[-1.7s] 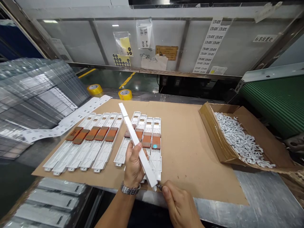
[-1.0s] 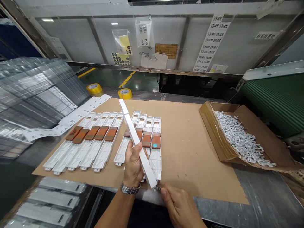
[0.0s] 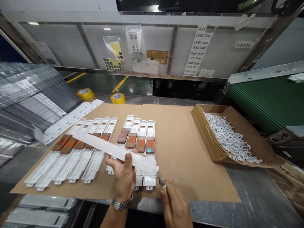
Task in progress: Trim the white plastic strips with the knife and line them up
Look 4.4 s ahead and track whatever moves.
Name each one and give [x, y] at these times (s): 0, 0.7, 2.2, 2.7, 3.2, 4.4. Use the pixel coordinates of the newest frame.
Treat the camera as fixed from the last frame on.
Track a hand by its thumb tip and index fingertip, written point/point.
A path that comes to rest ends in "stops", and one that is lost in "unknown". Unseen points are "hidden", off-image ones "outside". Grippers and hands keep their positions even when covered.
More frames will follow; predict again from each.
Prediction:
long white plastic strip: [115, 152] [112, 152] [172, 167] [172, 164] [173, 162] [173, 168]
craft knife with cream handle: [163, 185] [162, 183] [205, 170] [205, 169] [198, 161] [184, 153]
left hand: [131, 152]/[116, 150] [133, 154]/[114, 152] [166, 184]/[165, 164] unknown
right hand: [164, 192]/[160, 183] [163, 189]/[160, 184] [196, 160]/[197, 157] [194, 160]/[197, 156] [194, 158]/[192, 151] [176, 150]/[179, 157]

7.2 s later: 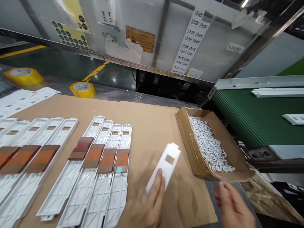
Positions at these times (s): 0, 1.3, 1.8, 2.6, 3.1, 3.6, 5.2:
long white plastic strip: [154, 187] hidden hidden [145, 192] [146, 190] [146, 190] [113, 212]
craft knife with cream handle: [223, 188] [172, 176] [173, 174] [171, 156] [164, 174] [162, 178] [175, 182]
right hand: [221, 188]/[216, 177] [162, 170]/[160, 168] [163, 167]/[161, 166] [161, 160]/[164, 162] [161, 175]/[150, 164] [158, 176]/[149, 170] unknown

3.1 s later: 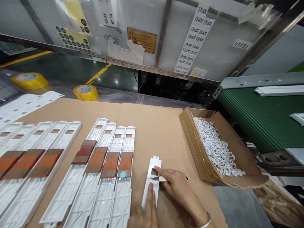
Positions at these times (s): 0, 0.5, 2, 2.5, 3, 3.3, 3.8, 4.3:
long white plastic strip: [150, 196] [150, 196] [117, 224] outside outside outside outside outside
craft knife with cream handle: [169, 179] [167, 184] [181, 185] stops
left hand: [152, 212]/[158, 194] [148, 213]/[157, 193] outside/[101, 200] outside/[103, 205] outside/[100, 201] outside/[99, 199] outside/[94, 199] [64, 226]/[83, 191]
right hand: [165, 180]/[154, 169] [163, 181]/[153, 175] unknown

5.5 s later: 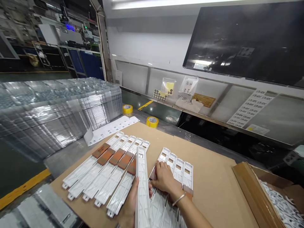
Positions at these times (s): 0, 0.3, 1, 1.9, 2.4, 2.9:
long white plastic strip: [142, 193] [145, 191] [145, 198] [156, 219] outside [158, 222]
dark red taped block: [156, 174] [156, 175] [168, 160] outside stops
left hand: [141, 176]/[149, 182] [142, 178]/[153, 190] [143, 181]/[154, 191] [156, 222]/[159, 200] outside outside/[144, 211]
right hand: [153, 182]/[156, 163] [156, 184]/[158, 171] [167, 162]/[163, 160] outside/[158, 205] [163, 210]/[164, 200] [165, 190]/[163, 186]

